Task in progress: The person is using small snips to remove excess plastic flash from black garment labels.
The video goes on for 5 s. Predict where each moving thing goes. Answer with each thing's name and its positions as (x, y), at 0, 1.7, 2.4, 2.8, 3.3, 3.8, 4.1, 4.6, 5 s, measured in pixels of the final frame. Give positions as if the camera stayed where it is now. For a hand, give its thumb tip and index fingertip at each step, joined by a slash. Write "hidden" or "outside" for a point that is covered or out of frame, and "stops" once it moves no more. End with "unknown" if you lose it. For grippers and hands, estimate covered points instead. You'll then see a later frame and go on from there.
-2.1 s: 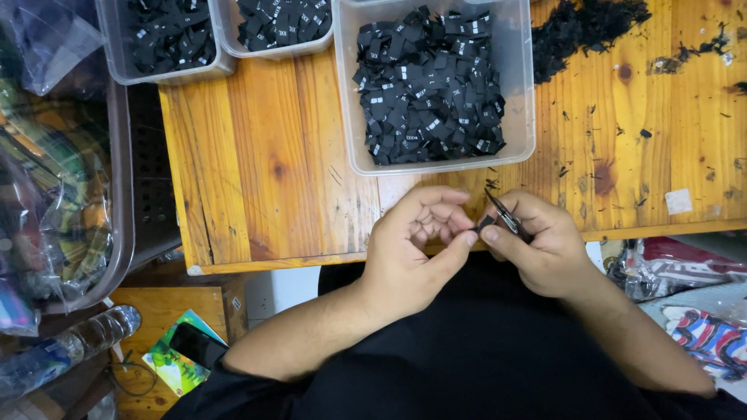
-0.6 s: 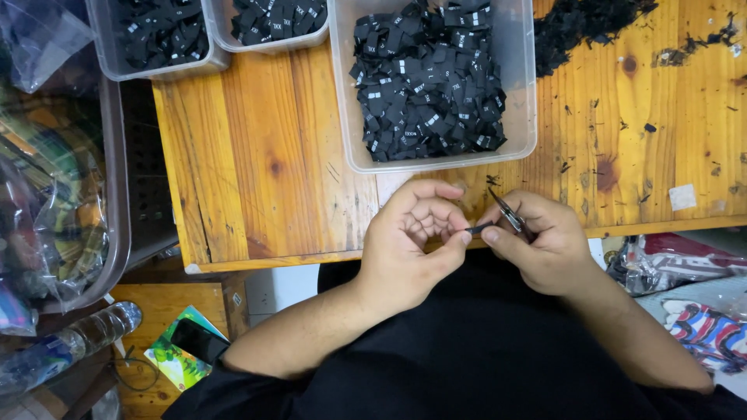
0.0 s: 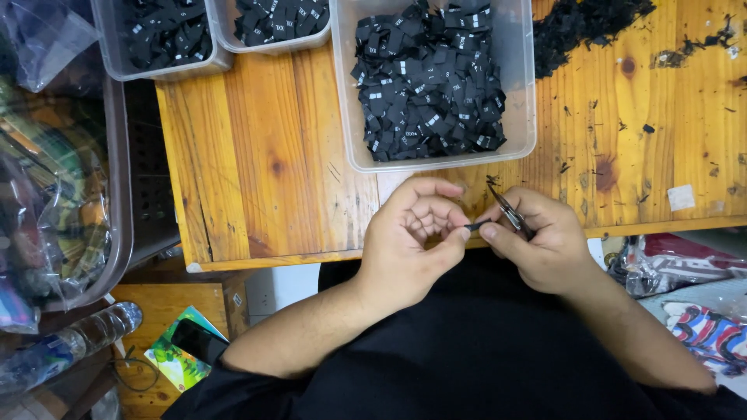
small metal thread snips: (510, 213) (499, 215) (500, 215) (512, 209) (538, 222) (525, 219) (527, 217) (517, 207) (512, 208)
black garment label: (475, 225) (482, 224) (484, 223) (482, 220) (490, 235) (482, 240) (483, 231) (481, 223) (476, 218)
left hand: (465, 231)/(461, 193) (478, 232)/(468, 195) (482, 237)/(473, 197) (475, 229)/(465, 193) (484, 240)/(478, 226) (480, 242)/(475, 220) (471, 236)/(463, 213) (473, 229)/(476, 215) (465, 221)/(469, 215)
right hand: (483, 224)/(483, 216) (485, 219)/(475, 215) (485, 220)/(476, 216) (486, 226)/(483, 208) (496, 227)/(498, 210) (489, 230)/(488, 202) (494, 229)/(485, 214) (492, 217)/(488, 218) (499, 218)/(486, 214)

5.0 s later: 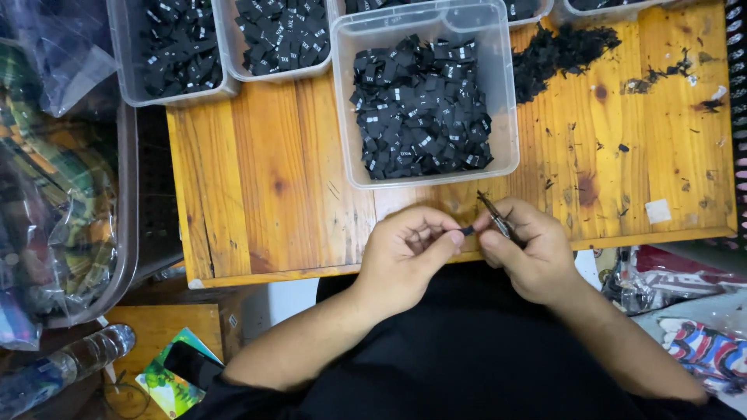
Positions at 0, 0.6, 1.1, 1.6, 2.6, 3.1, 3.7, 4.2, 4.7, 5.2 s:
small metal thread snips: (500, 222) (476, 237) (469, 240) (469, 237) (468, 236) (462, 236) stops
black garment label: (467, 231) (446, 221) (452, 225) (456, 222) (456, 221) (450, 224) stops
left hand: (457, 234)/(460, 228) (438, 225)/(439, 220) (450, 229)/(449, 224) (450, 227)/(451, 223) (450, 228)/(451, 225) stops
right hand: (488, 231)/(476, 228) (489, 238)/(452, 250) (480, 240)/(452, 257) (480, 238)/(456, 262) (479, 237)/(457, 265) (476, 240)/(458, 269) (482, 236)/(457, 263) (470, 242)/(455, 264) stops

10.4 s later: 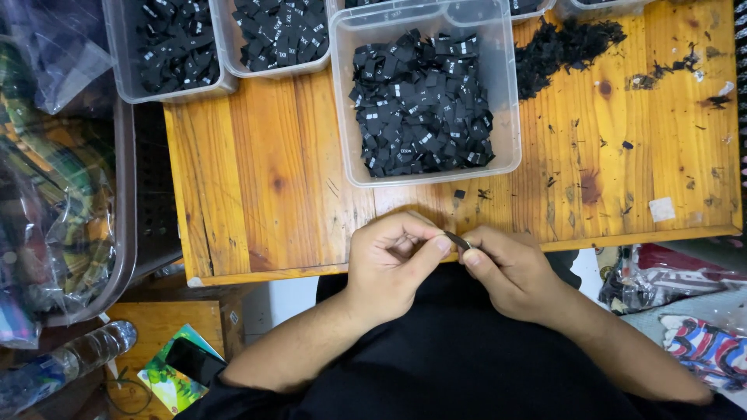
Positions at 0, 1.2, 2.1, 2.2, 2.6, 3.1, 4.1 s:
left hand: (445, 241)/(444, 239) (449, 231)/(450, 224) (446, 234)/(447, 229) stops

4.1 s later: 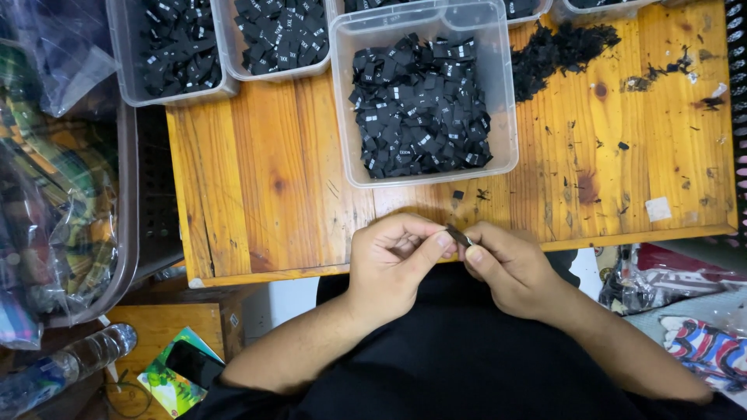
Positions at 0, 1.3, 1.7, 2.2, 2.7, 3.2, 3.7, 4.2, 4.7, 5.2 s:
small metal thread snips: (461, 238) (500, 208) (585, 158) (633, 167) (533, 202) (529, 239) (508, 245) (517, 228) (509, 230) (477, 240)
black garment label: (449, 231) (462, 226) (533, 175) (559, 181) (486, 221) (464, 252) (468, 248) (476, 243) (476, 243) (448, 230)
left hand: (446, 237)/(447, 232) (444, 231)/(462, 219) (448, 234)/(467, 230) (487, 239)/(488, 221) (489, 234)/(480, 224) (470, 262)/(472, 247) (466, 245)/(479, 239) (466, 247)/(474, 215) (473, 247)/(479, 224) (447, 232)/(450, 228)
right hand: (471, 244)/(455, 265) (476, 220)/(473, 221) (553, 171)/(553, 180) (583, 180)/(584, 201) (507, 219)/(492, 220) (487, 246)/(486, 237) (509, 247)/(489, 236) (489, 241)/(489, 229) (483, 240)/(482, 233) (491, 245)/(466, 245)

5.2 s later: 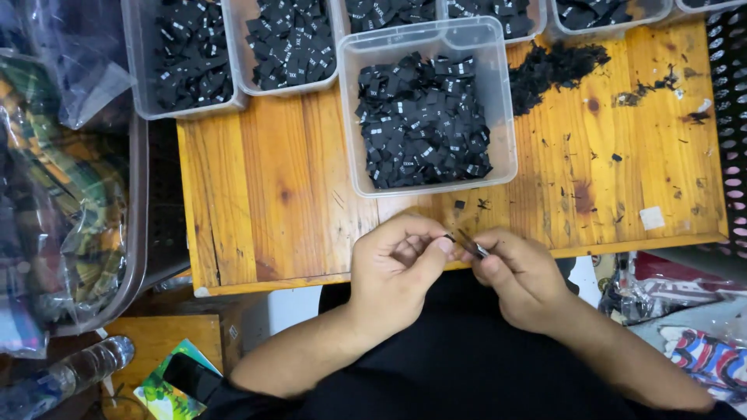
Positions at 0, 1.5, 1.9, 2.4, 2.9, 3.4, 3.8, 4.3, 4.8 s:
small metal thread snips: (476, 247) (467, 251) (476, 241) (470, 249) (470, 249) (482, 239) (510, 230) (521, 225) (524, 218)
black garment label: (448, 238) (443, 240) (450, 244) (453, 243) (453, 243) (458, 239) (470, 241) (481, 241) (482, 234)
left hand: (447, 240)/(450, 236) (445, 244)/(446, 242) (450, 244)/(448, 244) (453, 244)/(454, 243) (453, 243)/(455, 244) (455, 243)/(458, 240) (467, 251)/(474, 229) (468, 254)/(478, 223) (467, 254)/(477, 247)
right hand: (490, 252)/(466, 253) (468, 250)/(452, 250) (489, 243)/(462, 251) (479, 248)/(460, 252) (475, 248)/(458, 250) (497, 243)/(463, 252) (487, 244)/(478, 235) (495, 237)/(490, 243) (497, 230)/(491, 239)

